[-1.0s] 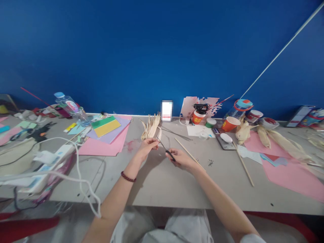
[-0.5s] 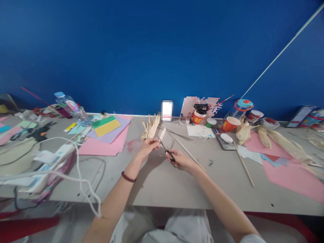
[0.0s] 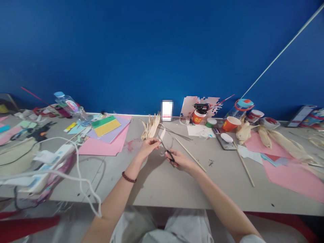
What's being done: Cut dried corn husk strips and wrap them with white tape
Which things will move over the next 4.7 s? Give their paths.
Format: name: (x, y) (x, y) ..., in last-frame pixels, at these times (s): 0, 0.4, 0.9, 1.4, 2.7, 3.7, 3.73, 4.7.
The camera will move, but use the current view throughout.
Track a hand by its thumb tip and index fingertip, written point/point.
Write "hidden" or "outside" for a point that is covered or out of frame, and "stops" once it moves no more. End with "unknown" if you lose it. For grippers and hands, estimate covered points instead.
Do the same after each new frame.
black-handled scissors: (168, 151) (167, 151) (168, 151) (168, 151) (175, 142) (167, 152) stops
dried corn husk strip: (163, 134) (162, 135) (164, 131) (161, 129) (171, 142) (159, 132) (159, 132) (162, 133)
left hand: (161, 143)/(160, 143) (163, 143)/(161, 144) (162, 142)/(161, 144) (159, 140)/(158, 140) (168, 149)/(167, 151) (159, 140)/(159, 141) (160, 141)/(159, 141) (162, 142)/(161, 144)
right hand: (165, 152)/(168, 156) (164, 153)/(169, 157) (165, 151)/(169, 155) (165, 157)/(168, 156) (169, 148)/(175, 146) (163, 154)/(167, 155) (163, 154)/(167, 155) (164, 153)/(168, 153)

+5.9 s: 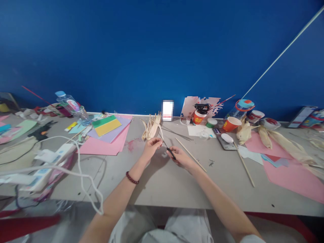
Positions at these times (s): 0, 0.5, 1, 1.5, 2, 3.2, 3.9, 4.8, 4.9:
dried corn husk strip: (161, 133) (161, 133) (161, 134) (161, 133) (163, 130) (165, 131) (172, 135) (160, 135) (154, 138)

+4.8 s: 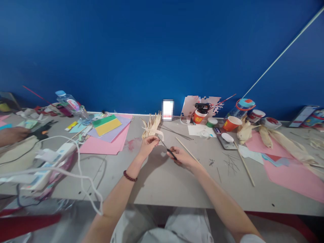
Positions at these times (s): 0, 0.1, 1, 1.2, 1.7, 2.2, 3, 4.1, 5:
dried corn husk strip: (160, 134) (154, 137) (160, 152) (164, 152) stops

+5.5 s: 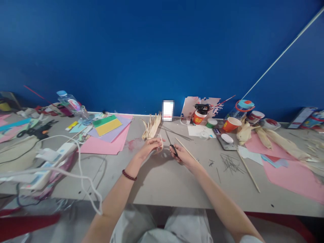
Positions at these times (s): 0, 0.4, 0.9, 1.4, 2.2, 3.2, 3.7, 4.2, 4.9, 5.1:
dried corn husk strip: (161, 142) (161, 140) (161, 139) (163, 140) (170, 142) (182, 128) (181, 126) (188, 131) stops
left hand: (162, 144)/(161, 147) (161, 140)/(158, 143) (161, 139)/(158, 142) (162, 140)/(161, 143) (169, 149)/(169, 151) (167, 149)/(168, 149) (165, 142)/(164, 144) (166, 143)/(166, 145) (169, 147)/(168, 148) (169, 147)/(167, 149)
right hand: (169, 146)/(173, 150) (174, 149)/(178, 150) (177, 150)/(180, 151) (177, 151)/(179, 150) (169, 147)/(169, 150) (185, 130)/(183, 129) (185, 129)/(183, 129) (168, 148)/(169, 146) (170, 147)/(171, 150) (171, 147)/(171, 149)

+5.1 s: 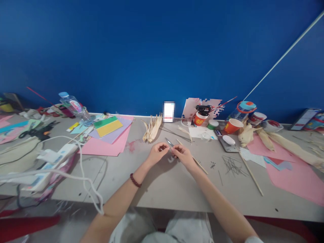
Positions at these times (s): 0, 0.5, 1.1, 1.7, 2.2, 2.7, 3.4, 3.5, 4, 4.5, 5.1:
short thin wire: (220, 178) (220, 178) (220, 178) (220, 178) (220, 177) (221, 177) (222, 201) (222, 201) (198, 170) (186, 167) (192, 168)
right hand: (172, 149)/(172, 151) (172, 148)/(172, 151) (173, 147)/(171, 149) (172, 149)/(171, 149) (202, 165)/(200, 161) (222, 194)/(222, 182) (238, 229)/(227, 215) (239, 229)/(229, 217) (208, 175)/(207, 173) (198, 174)/(195, 173) (203, 170)/(201, 172)

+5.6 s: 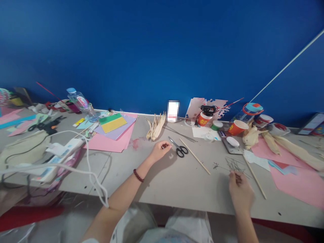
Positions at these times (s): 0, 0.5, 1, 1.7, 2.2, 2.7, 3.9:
left hand: (172, 146)/(171, 149) (172, 146)/(171, 149) (174, 147)/(173, 149) (175, 148)/(174, 152) (175, 150)/(175, 152) (171, 145)/(173, 146) (166, 145)/(167, 145)
right hand: (231, 172)/(231, 173) (229, 173)/(229, 173) (204, 158)/(203, 157) (175, 148)/(175, 149) (177, 147)/(176, 148) (180, 145)/(179, 146) (183, 144)/(182, 145)

